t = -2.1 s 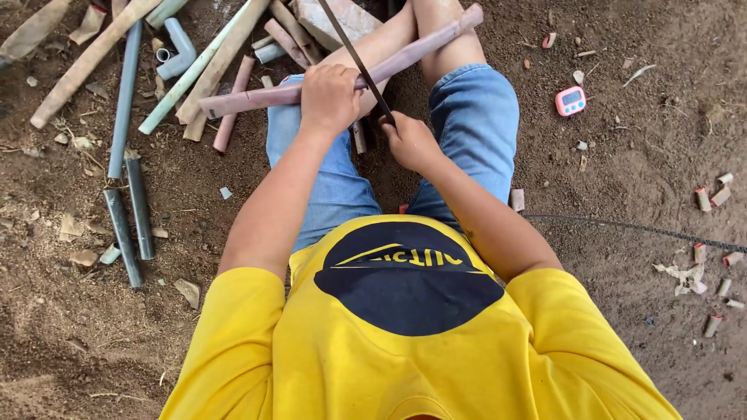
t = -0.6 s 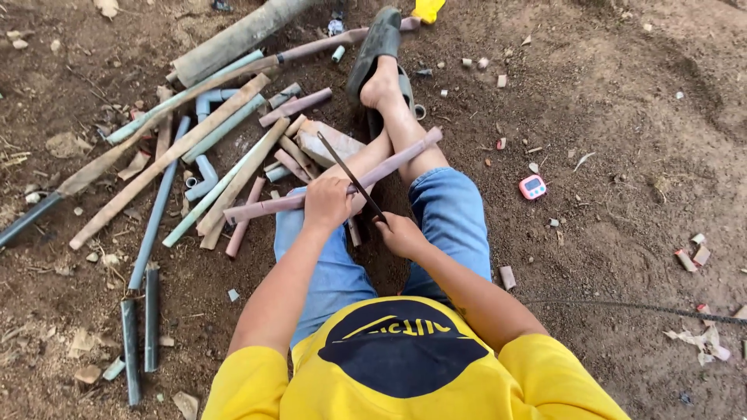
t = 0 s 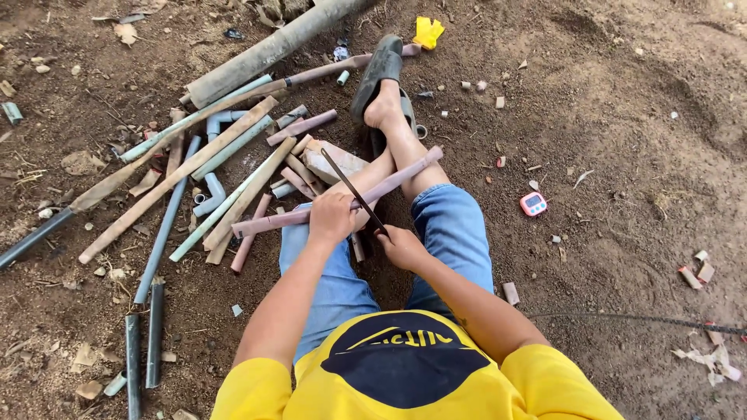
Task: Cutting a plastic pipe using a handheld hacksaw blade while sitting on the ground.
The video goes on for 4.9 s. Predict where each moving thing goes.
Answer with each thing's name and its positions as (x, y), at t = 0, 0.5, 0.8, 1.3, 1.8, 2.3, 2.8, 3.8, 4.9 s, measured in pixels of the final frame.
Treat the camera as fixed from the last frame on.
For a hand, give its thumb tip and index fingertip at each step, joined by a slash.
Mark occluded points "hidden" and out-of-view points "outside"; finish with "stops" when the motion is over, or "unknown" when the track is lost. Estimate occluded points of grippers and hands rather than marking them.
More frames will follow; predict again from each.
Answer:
hacksaw with black handle: (355, 192) (363, 202) (360, 201) (373, 213) (380, 214) (389, 178) (361, 195) (365, 202) (355, 187)
right hand: (381, 234)/(378, 238) (388, 245)/(384, 246) (381, 246)/(379, 245) (398, 268)/(403, 236) (412, 256)/(410, 232) (418, 234)/(414, 222) (395, 244)/(388, 220) (401, 248)/(394, 225) (386, 232)/(379, 209)

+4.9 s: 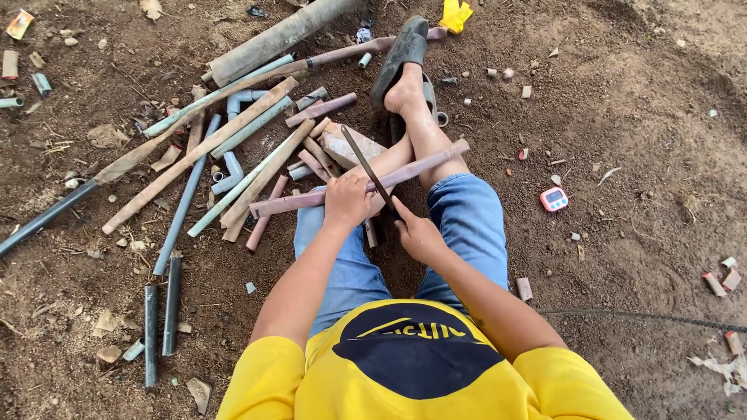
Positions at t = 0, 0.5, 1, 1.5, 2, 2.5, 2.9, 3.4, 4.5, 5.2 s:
hacksaw with black handle: (371, 174) (368, 169) (373, 171) (382, 175) (378, 166) (371, 160) (371, 170) (376, 178) (376, 180) (383, 188)
right hand: (401, 221)/(395, 198) (397, 215)/(394, 193) (405, 220)/(400, 197) (414, 232)/(409, 203) (401, 209)/(397, 181) (396, 205)/(392, 178) (403, 223)/(397, 200) (406, 229)/(402, 206) (407, 233)/(403, 210) (413, 236)/(408, 216)

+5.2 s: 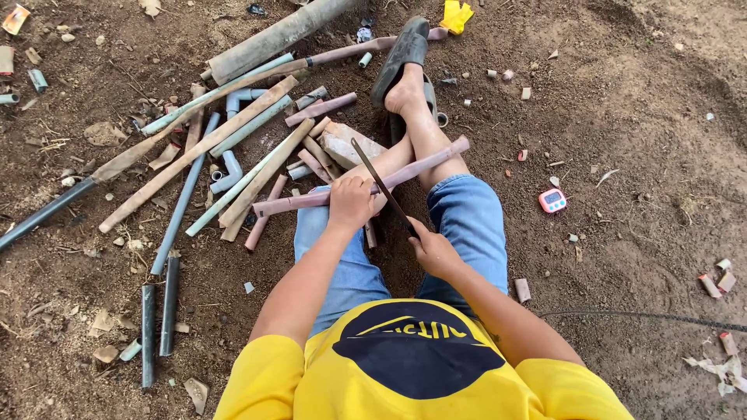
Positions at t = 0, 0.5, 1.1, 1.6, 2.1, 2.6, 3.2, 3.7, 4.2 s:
hacksaw with black handle: (383, 188) (379, 184) (381, 186) (377, 178) (375, 175) (375, 173) (374, 166) (379, 180) (377, 172)
right hand: (413, 236)/(408, 216) (407, 233)/(403, 215) (411, 234)/(406, 214) (407, 227)/(403, 206) (403, 223)/(400, 204) (398, 222)/(399, 210) (400, 223)/(403, 216) (406, 236)/(408, 236) (400, 212)/(400, 215)

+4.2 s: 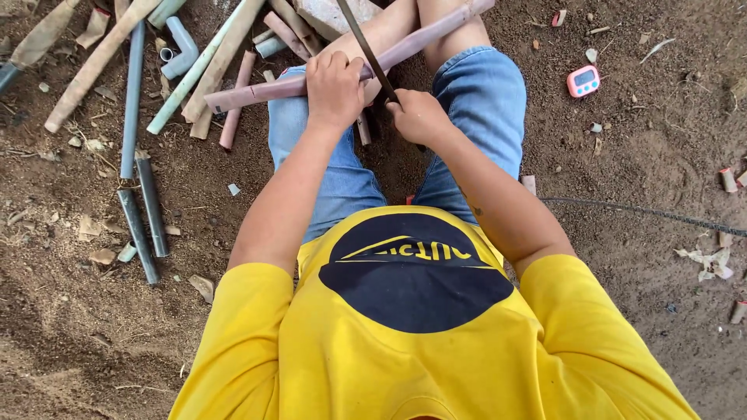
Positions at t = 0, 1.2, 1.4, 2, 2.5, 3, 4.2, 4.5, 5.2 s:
hacksaw with black handle: (364, 45) (374, 61) (365, 43) (364, 48) (358, 36) (363, 36) (353, 29) (367, 66) (375, 58)
right hand: (393, 106)/(394, 109) (396, 125)/(394, 132) (385, 99)/(385, 106) (386, 108)/(386, 116) (389, 106)/(392, 116) (386, 110)/(385, 121) (378, 110)/(383, 114) (390, 134)/(392, 140) (400, 135)/(402, 136)

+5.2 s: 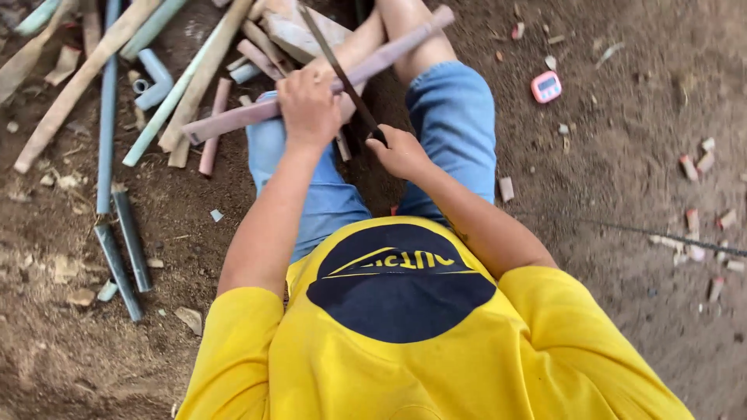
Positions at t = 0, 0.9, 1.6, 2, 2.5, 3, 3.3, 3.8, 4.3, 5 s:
hacksaw with black handle: (340, 73) (330, 71) (337, 77) (343, 91) (339, 90) (341, 90) (340, 91) (320, 64) (321, 58) (327, 61)
left hand: (340, 91)/(330, 79) (333, 93)/(323, 83) (339, 91)/(324, 80) (336, 91)/(319, 80) (336, 98)/(319, 85) (334, 99)/(321, 87) (332, 101)/(321, 88) (332, 106)/(328, 100) (327, 97)/(329, 92) (326, 94)/(328, 92)
right hand: (372, 143)/(375, 144) (372, 138)/(370, 135) (373, 143)/(374, 154) (377, 140)/(373, 152) (375, 149)/(370, 153) (377, 147)/(374, 144) (384, 149)/(383, 138) (360, 123)/(357, 113) (366, 126)/(367, 128) (357, 120)/(365, 123)

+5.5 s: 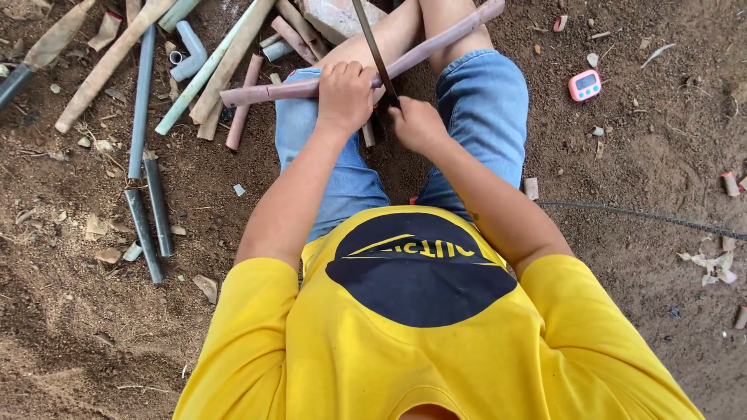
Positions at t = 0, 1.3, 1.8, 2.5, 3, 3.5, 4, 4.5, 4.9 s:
long pink plastic pipe: (373, 81) (373, 75) (365, 75) (363, 66) stops
hacksaw with black handle: (373, 48) (379, 41) (366, 24) (371, 46) (363, 29) (363, 9) (360, 5) (363, 12) (373, 37)
left hand: (369, 82)/(370, 79) (370, 76)/(371, 68) (364, 76)/(366, 65) (364, 72)/(363, 55) (362, 67)/(360, 57) (366, 68)/(363, 47) (366, 70)/(364, 50) (372, 74)/(364, 55) (370, 70)/(364, 61)
right hand: (395, 111)/(401, 115) (390, 128)/(402, 130) (383, 113)/(388, 113) (386, 124)/(384, 119) (383, 111)/(385, 108) (379, 99)/(382, 100) (377, 90)/(383, 87) (386, 99)/(389, 101) (388, 116)/(387, 114)

